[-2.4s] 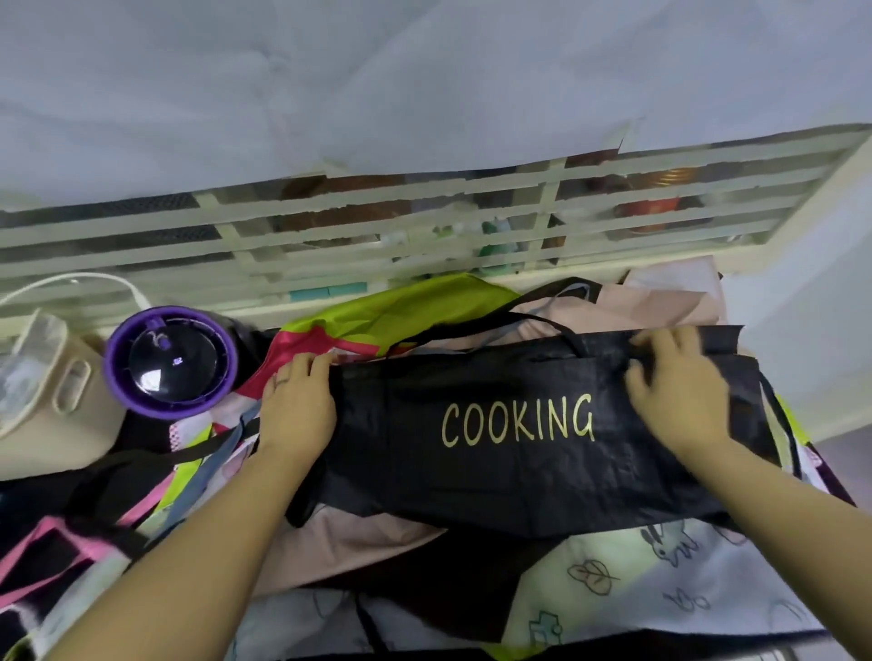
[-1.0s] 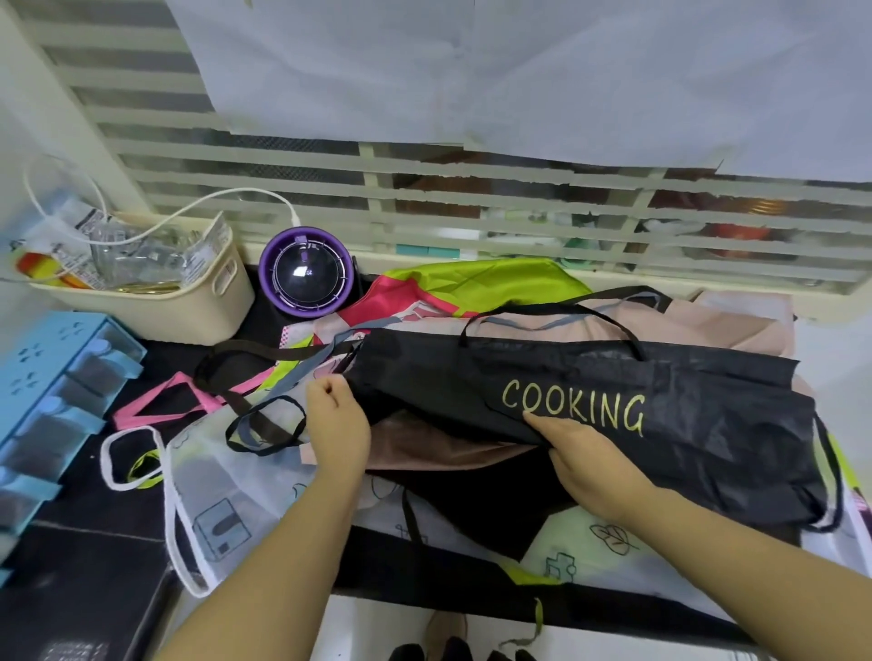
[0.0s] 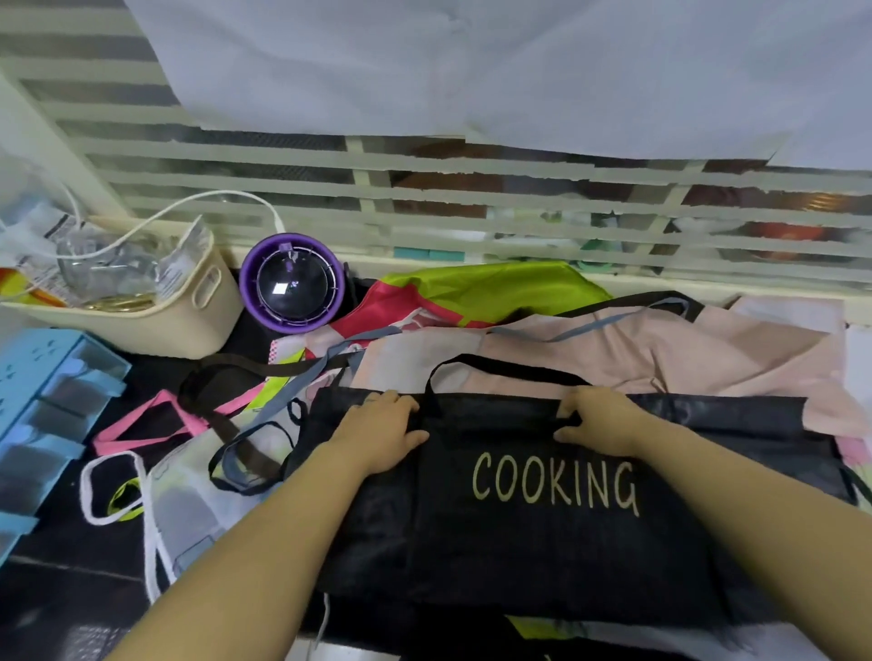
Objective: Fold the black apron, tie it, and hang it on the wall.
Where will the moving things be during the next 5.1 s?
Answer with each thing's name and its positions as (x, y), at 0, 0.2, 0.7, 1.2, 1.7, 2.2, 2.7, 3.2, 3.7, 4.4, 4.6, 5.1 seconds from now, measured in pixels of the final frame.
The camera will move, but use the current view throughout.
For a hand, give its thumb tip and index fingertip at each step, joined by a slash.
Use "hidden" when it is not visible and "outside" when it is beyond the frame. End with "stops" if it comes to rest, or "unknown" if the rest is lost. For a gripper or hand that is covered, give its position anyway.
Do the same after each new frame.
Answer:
black apron with COOKING lettering: (559, 502) (556, 489) (550, 486) (527, 499) (528, 498) (525, 501) (519, 487) (527, 492) (524, 492) (539, 489) (538, 490) (540, 520)
left hand: (426, 429)/(417, 401) (413, 397)/(403, 392) (479, 444)/(473, 417) (554, 465)/(551, 413) (566, 473)/(542, 418) (552, 456)/(528, 409) (552, 456)/(528, 410) (555, 460)/(533, 412) (563, 464)/(538, 413) (463, 585)/(472, 520) (383, 589)/(425, 494) (373, 511)/(367, 515)
right hand: (550, 431)/(559, 423) (554, 406)/(560, 405) (548, 399)/(550, 394) (650, 458)/(652, 432) (750, 438)/(766, 452) (870, 506)/(866, 505) (821, 566)/(809, 556) outside/(859, 589) (618, 494)/(628, 442) (590, 644)/(553, 543) (640, 640)/(582, 536) (658, 549)/(643, 549)

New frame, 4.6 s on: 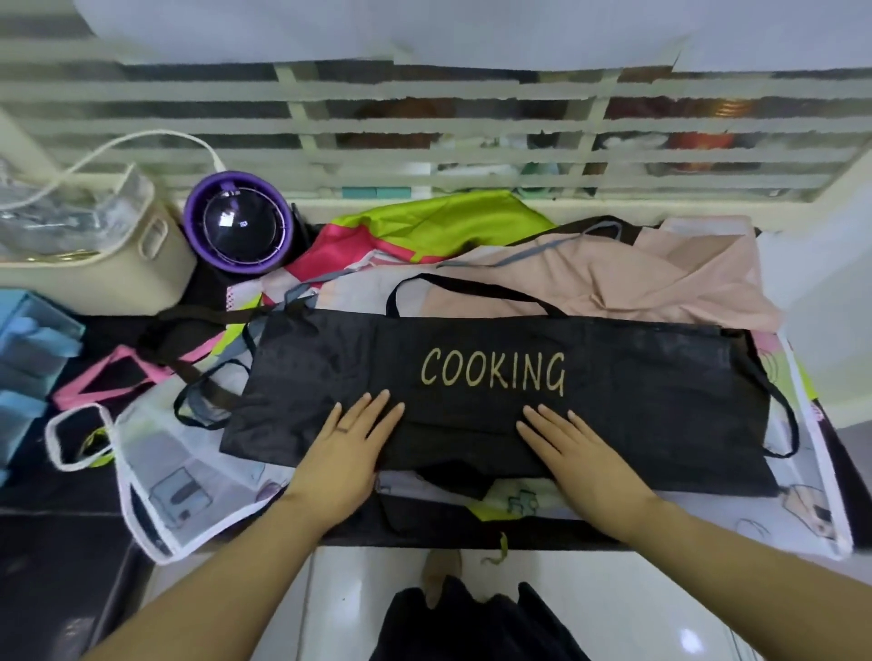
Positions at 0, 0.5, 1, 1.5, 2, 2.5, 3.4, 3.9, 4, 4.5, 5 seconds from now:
left hand: (358, 499)/(391, 414) (339, 423)/(333, 423) (296, 372)/(296, 382) (261, 368)/(256, 386) (484, 416)/(478, 374) (476, 417)/(467, 383) (480, 415)/(468, 376) (475, 415)/(463, 379) (476, 416)/(464, 381) (443, 433)/(441, 393) (406, 408)/(422, 389)
right hand: (588, 511)/(535, 434) (596, 427)/(584, 430) (572, 410)/(575, 408) (485, 375)/(505, 382) (500, 368)/(520, 369) (615, 358)/(655, 375) (755, 411)/(764, 417) (756, 403)/(772, 387) (634, 403)/(635, 367) (562, 456)/(526, 424) (594, 395)/(584, 404)

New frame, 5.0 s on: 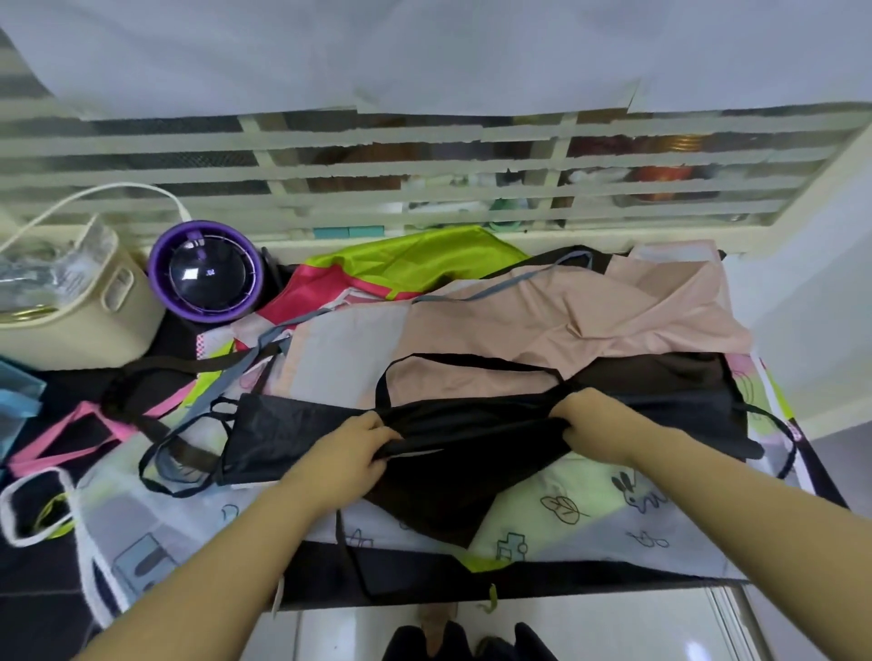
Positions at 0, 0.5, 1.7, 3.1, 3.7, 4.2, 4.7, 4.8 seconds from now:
black apron with COOKING lettering: (477, 429) (468, 422) (478, 423) (512, 357) outside outside outside outside
left hand: (387, 453)/(403, 431) (323, 411)/(316, 424) (435, 466)/(425, 420) (476, 359)/(505, 351) outside unknown
right hand: (576, 429)/(567, 439) (498, 420)/(505, 397) (556, 389)/(580, 410) (535, 327)/(534, 342) unknown

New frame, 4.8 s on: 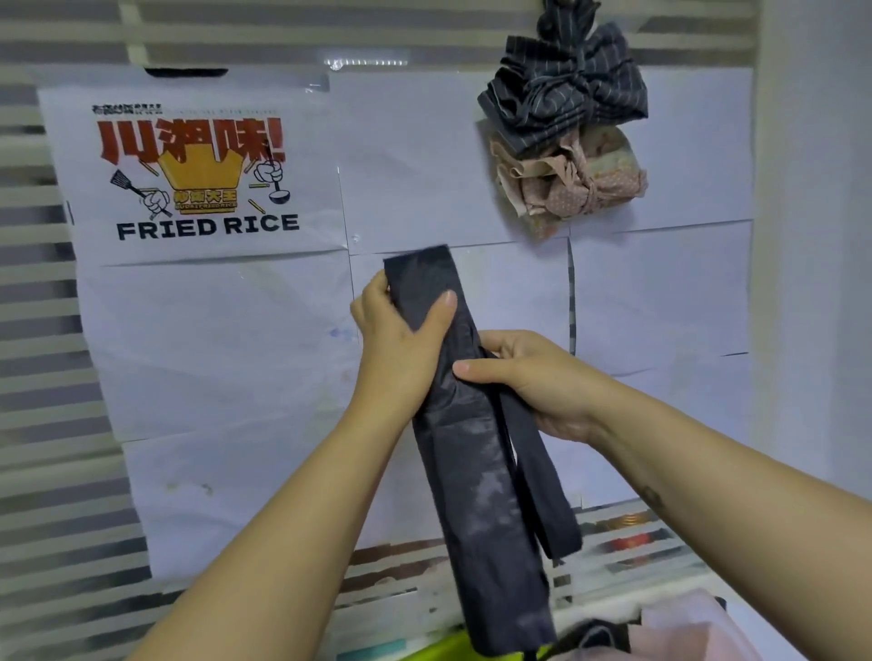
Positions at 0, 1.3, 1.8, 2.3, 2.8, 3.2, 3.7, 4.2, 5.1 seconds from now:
black apron with COOKING lettering: (470, 443) (484, 510) (486, 401) (485, 419) (483, 429) (504, 447) (497, 437) (482, 455) (509, 470)
left hand: (451, 289)/(399, 261) (481, 412)/(509, 436) (482, 394)/(508, 400) (472, 365)/(480, 363) (472, 378)/(484, 368) (521, 423)/(530, 393) (502, 391)/(520, 387) (478, 429)/(454, 378) (520, 425)/(519, 416)
right hand: (452, 370)/(433, 362) (473, 468)/(439, 460) (490, 429)/(501, 459) (468, 413)/(495, 451) (480, 380)/(502, 410) (493, 381)/(540, 415) (504, 363)/(529, 396) (517, 364)/(516, 376) (476, 388)/(481, 388)

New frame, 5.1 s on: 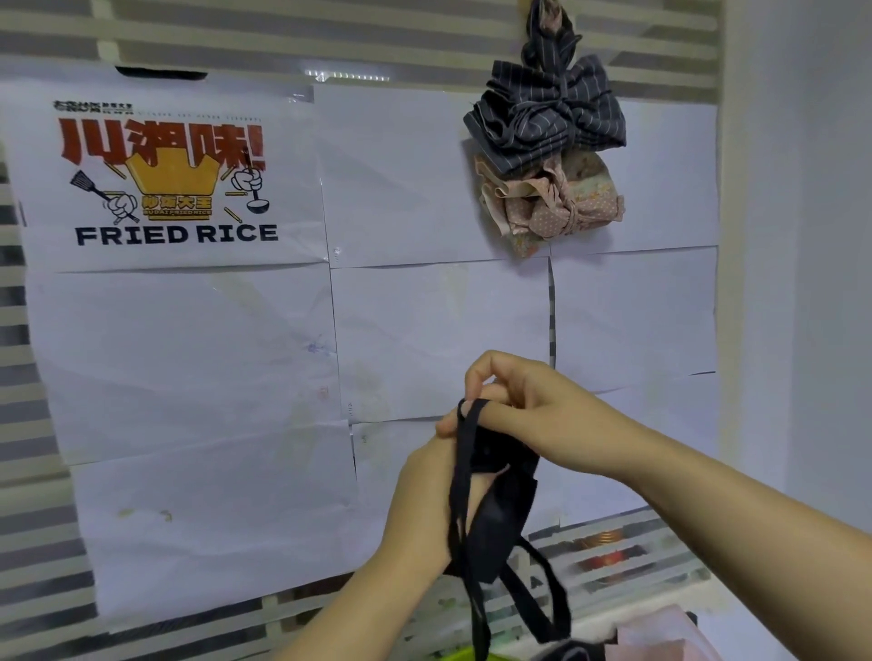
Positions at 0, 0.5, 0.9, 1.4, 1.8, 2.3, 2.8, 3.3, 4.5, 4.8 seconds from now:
black apron with COOKING lettering: (496, 493) (473, 476) (473, 467) (475, 471) (487, 496) (482, 487) (474, 460) (469, 461) (462, 446) (483, 440)
left hand: (505, 445)/(505, 437) (466, 416)/(463, 398) (464, 416)/(465, 402) (470, 434)/(482, 402) (500, 422)/(497, 399) (489, 430)/(471, 408) (469, 406)/(442, 374) (459, 402)/(434, 371) (449, 391)/(429, 366) (415, 368)/(445, 350)
right hand: (463, 408)/(469, 408) (531, 320)/(495, 362) (522, 350)/(519, 360) (477, 366)/(486, 377) (447, 370)/(460, 408) (426, 389)/(416, 378) (432, 342)/(450, 324) (469, 392)/(467, 405) (460, 386)/(460, 409) (472, 411)/(469, 417)

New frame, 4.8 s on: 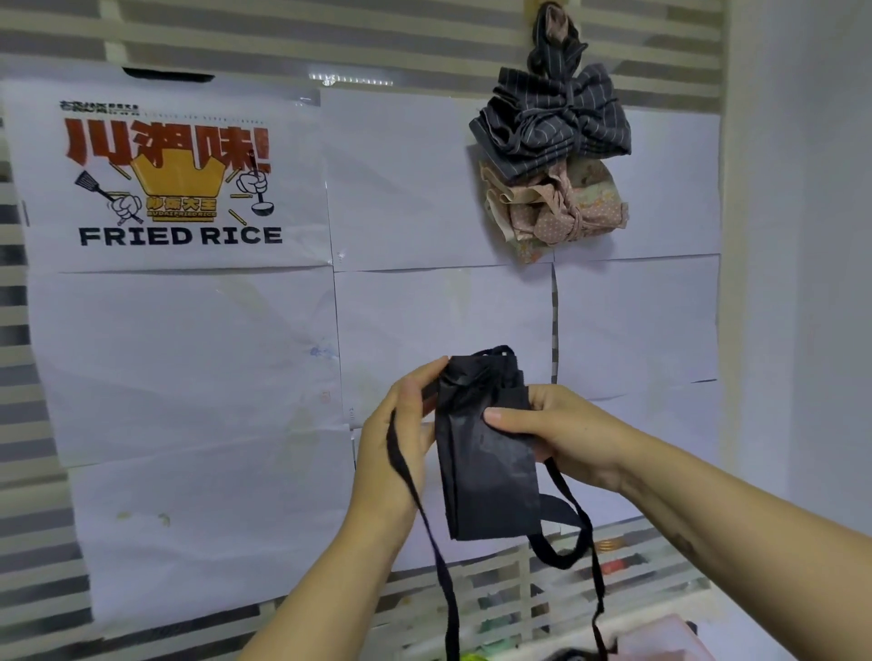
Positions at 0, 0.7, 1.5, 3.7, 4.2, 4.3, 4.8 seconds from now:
black apron with COOKING lettering: (488, 447) (512, 437) (491, 419) (489, 433) (482, 438) (488, 434) (486, 529)
left hand: (421, 374)/(450, 357) (418, 444)/(436, 428) (478, 415)/(473, 407) (478, 415)/(479, 406) (474, 412)/(474, 421) (477, 407)/(476, 418) (475, 508)/(478, 521)
right hand: (476, 418)/(473, 424) (499, 410)/(502, 415) (483, 392)/(478, 392) unknown

